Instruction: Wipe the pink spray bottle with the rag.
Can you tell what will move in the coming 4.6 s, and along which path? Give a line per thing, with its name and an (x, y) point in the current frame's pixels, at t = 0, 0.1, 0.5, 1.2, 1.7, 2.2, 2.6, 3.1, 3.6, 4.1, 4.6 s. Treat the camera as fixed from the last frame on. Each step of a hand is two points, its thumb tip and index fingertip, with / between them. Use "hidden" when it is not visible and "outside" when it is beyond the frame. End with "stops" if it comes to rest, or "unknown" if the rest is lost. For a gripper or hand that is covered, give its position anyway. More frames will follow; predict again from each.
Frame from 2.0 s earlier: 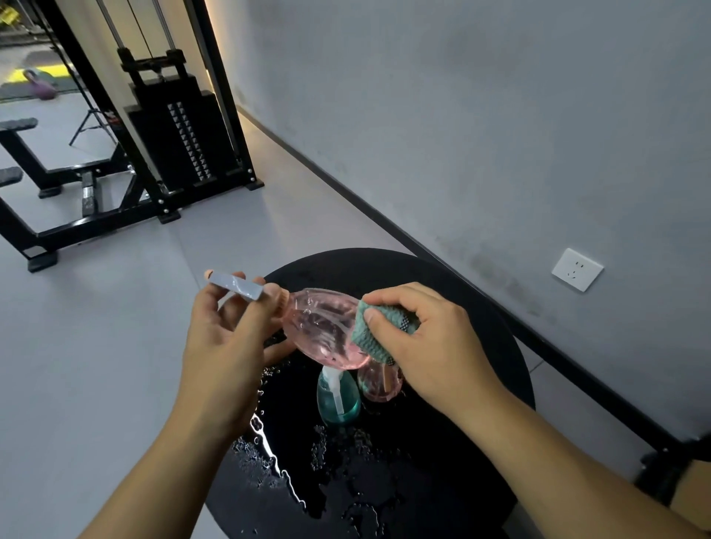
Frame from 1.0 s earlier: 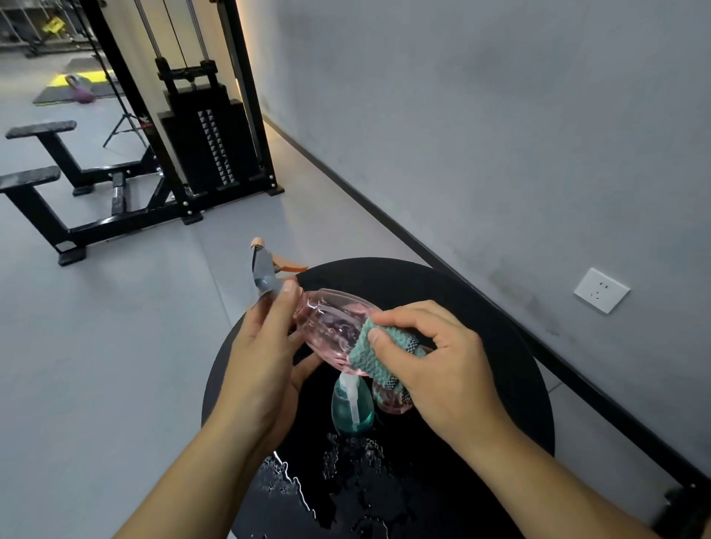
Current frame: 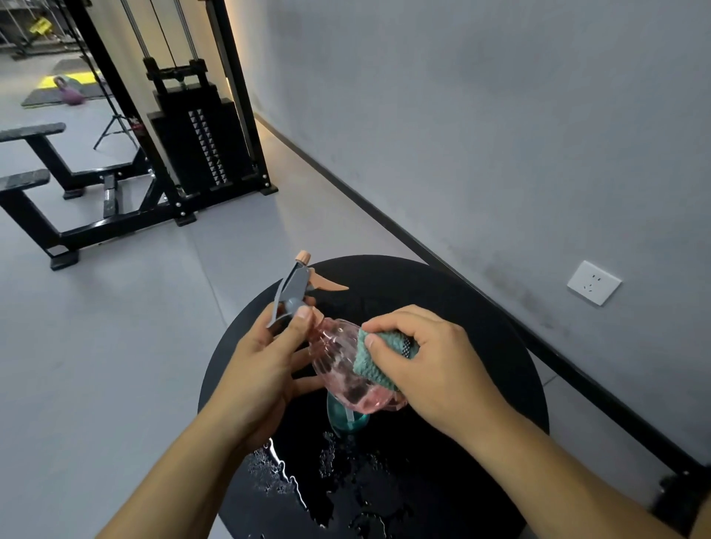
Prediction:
pink ribbed spray bottle: (339, 352) (335, 351) (327, 346) (306, 325) (311, 317) (311, 326) (322, 341) (369, 367) (366, 374) (363, 378) (361, 377)
teal cleaning rag: (380, 357) (381, 356) (378, 357) (375, 350) (377, 347) (407, 319) (423, 314) (421, 295) (397, 295) (392, 299) (409, 296)
left hand: (308, 308)/(317, 304) (307, 308)/(316, 306) (291, 298)/(300, 303) (257, 281)/(274, 288) (326, 319)/(313, 290) (315, 317)/(310, 305) (317, 316)/(339, 324) (374, 402)/(365, 320) (376, 419)/(367, 325) (372, 422)/(366, 329) (369, 423)/(363, 329)
right hand: (374, 337)/(366, 331) (374, 337)/(366, 330) (373, 338)/(363, 331) (371, 329)/(364, 323) (382, 319)/(377, 311) (413, 289)/(410, 282) (430, 285)/(428, 276) (435, 269)/(431, 256) (399, 294)/(390, 268) (398, 302)/(385, 278) (417, 290)/(405, 268)

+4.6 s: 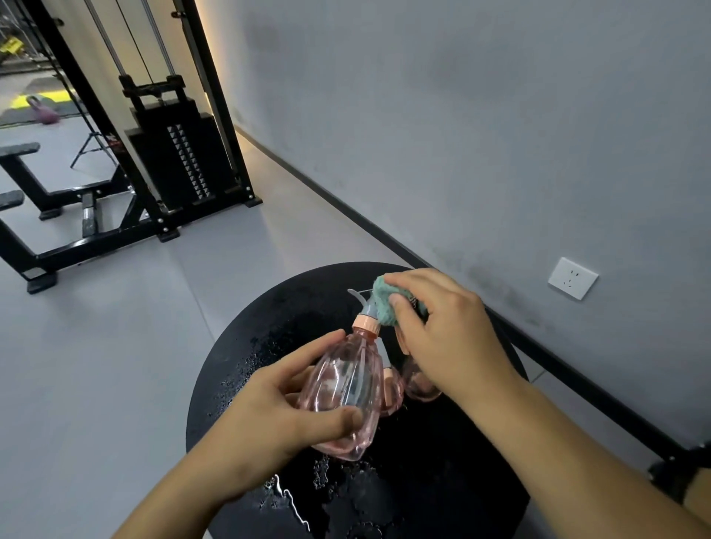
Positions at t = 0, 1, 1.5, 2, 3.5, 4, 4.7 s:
pink ribbed spray bottle: (348, 383) (349, 378) (348, 376) (346, 372) (337, 359) (344, 359) (324, 351)
teal cleaning rag: (391, 300) (398, 299) (391, 301) (410, 293) (393, 319) (398, 310) (395, 311)
left hand: (357, 429)/(348, 336) (359, 421)/(346, 332) (352, 414)/(344, 330) (357, 414)/(342, 326) (341, 396)/(328, 319) (346, 398)/(334, 318) (344, 404)/(320, 305)
right hand: (399, 295)/(386, 273) (406, 297)/(393, 275) (398, 303)/(386, 281) (415, 290)/(405, 268) (397, 315)/(381, 296) (404, 305)/(390, 286) (401, 306)/(387, 286)

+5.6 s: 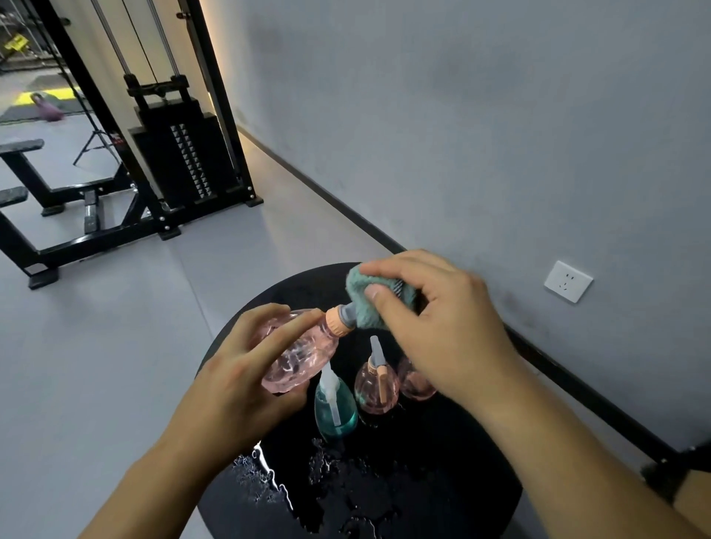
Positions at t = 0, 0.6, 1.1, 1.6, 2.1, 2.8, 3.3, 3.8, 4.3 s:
pink ribbed spray bottle: (306, 343) (304, 341) (304, 337) (308, 335) (308, 339) (295, 310) (299, 305) stops
teal cleaning rag: (374, 296) (381, 295) (402, 287) (403, 288) (376, 293) (423, 274) (405, 279) (401, 278) (397, 280)
left hand: (305, 392)/(317, 313) (303, 386)/(314, 311) (299, 386)/(311, 310) (306, 381)/(315, 305) (304, 387)/(314, 308) (314, 346)/(285, 275) (305, 323)/(317, 304) (266, 298)/(305, 298) (263, 302)/(311, 301)
right hand: (379, 286)/(365, 267) (388, 285)/(375, 263) (404, 276)/(393, 256) (407, 279)/(394, 259) (387, 285)/(368, 267) (432, 270)/(413, 247) (411, 276)/(394, 252) (405, 274)/(389, 250) (401, 272)/(388, 250)

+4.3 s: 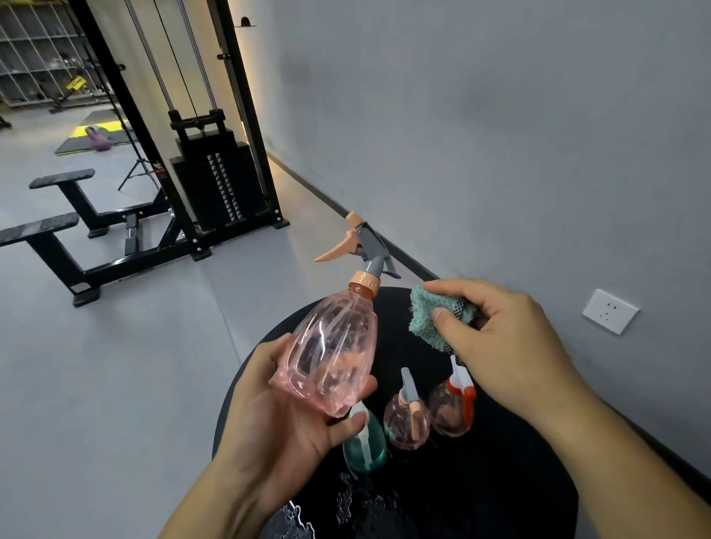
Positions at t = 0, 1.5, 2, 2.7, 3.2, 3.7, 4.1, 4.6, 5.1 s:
pink ribbed spray bottle: (337, 342) (378, 369) (379, 382) (379, 394) (369, 385) (364, 378) (361, 373) stops
teal cleaning rag: (435, 318) (422, 297) (426, 307) (407, 314) (410, 305) (414, 308) (419, 312) (418, 313) (421, 324)
left hand: (302, 340)/(348, 337) (358, 398)/(378, 355) (361, 405)/(375, 358) (359, 408)/(377, 360) (345, 405)/(362, 351) (333, 392)/(352, 346) (334, 397)/(352, 347) (333, 392)/(354, 351) (332, 388)/(351, 350)
right hand: (440, 310)/(426, 287) (440, 316)/(424, 291) (447, 315)/(426, 295) (424, 319)/(405, 297) (431, 313)/(411, 289) (436, 322)/(415, 299) (434, 321)/(416, 299) (434, 321)/(417, 300) (435, 328)/(417, 311)

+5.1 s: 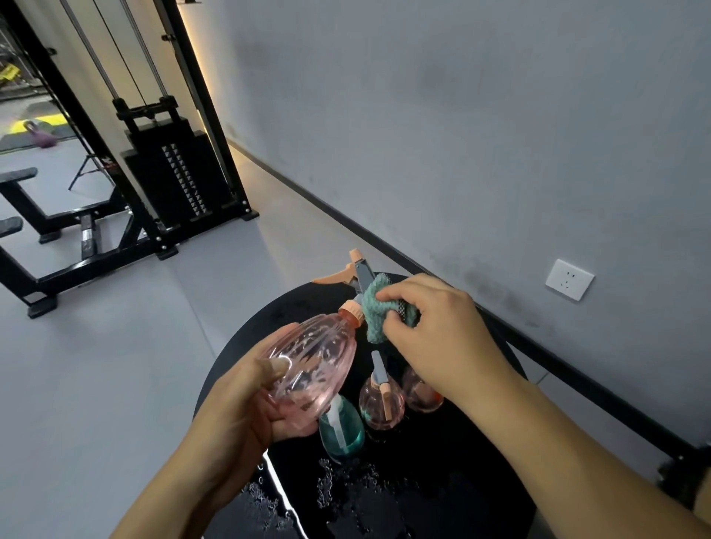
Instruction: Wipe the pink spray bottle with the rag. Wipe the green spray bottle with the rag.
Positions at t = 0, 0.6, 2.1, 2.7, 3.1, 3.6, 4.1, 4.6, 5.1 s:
pink ribbed spray bottle: (317, 357) (311, 358) (216, 466) (244, 453) (245, 450) (257, 471) stops
teal cleaning rag: (381, 307) (383, 302) (392, 351) (390, 346) (394, 345) (397, 364) (425, 371) (432, 354) (430, 353)
left hand: (287, 380)/(310, 339) (290, 379)/(313, 335) (275, 440)/(244, 398) (274, 459)/(252, 419) (267, 467)/(246, 411) (228, 464)/(209, 409) (303, 431)/(302, 402) (337, 418)/(343, 390) (329, 424)/(328, 409)
right hand: (395, 310)/(377, 294) (397, 303)/(380, 287) (410, 354)/(389, 337) (405, 351)/(386, 337) (410, 348)/(392, 334) (413, 366)/(394, 351) (443, 375)/(421, 359) (449, 357)/(431, 342) (445, 356)/(427, 342)

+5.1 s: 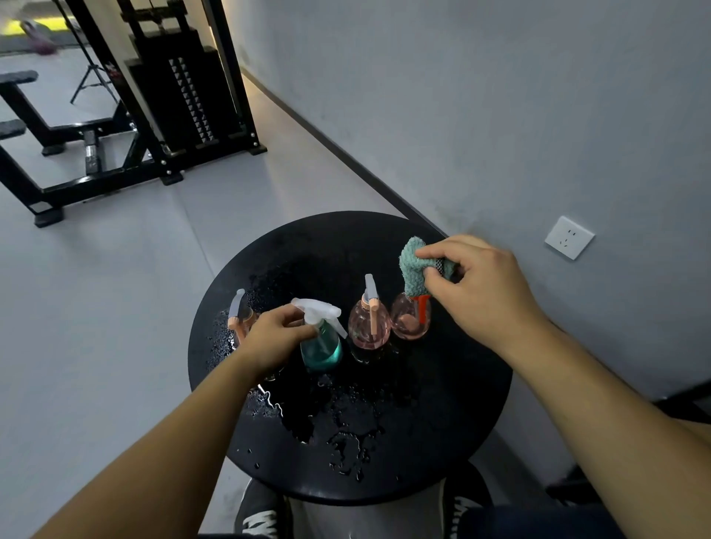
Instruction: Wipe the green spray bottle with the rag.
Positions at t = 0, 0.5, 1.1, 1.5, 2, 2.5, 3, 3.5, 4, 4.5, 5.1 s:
teal cleaning rag: (420, 266) (418, 266) (408, 262) (380, 249) (327, 238) (360, 241) (358, 244) (345, 236) (326, 236) (345, 234) (375, 235)
green spray bottle: (321, 341) (324, 341) (308, 316) (306, 269) (315, 263) (323, 252) (321, 252) (315, 244) (308, 243) (311, 238) (318, 238)
left hand: (318, 332)/(319, 319) (327, 335)/(327, 320) (289, 278)/(289, 276) (244, 228)/(264, 236) (279, 216)/(303, 222) (276, 212)/(300, 214) (277, 209)/(299, 216) (278, 206)/(295, 215) (286, 211)/(302, 221) (271, 205)/(284, 213) (258, 202)/(273, 207)
right hand: (433, 269)/(418, 255) (433, 268)/(418, 254) (423, 264)/(406, 251) (395, 253)/(380, 235) (339, 239)/(327, 221) (366, 237)/(354, 224) (361, 237)/(351, 223) (349, 238)/(340, 222) (330, 243)/(324, 225) (349, 243)/(342, 225) (379, 237)/(375, 220)

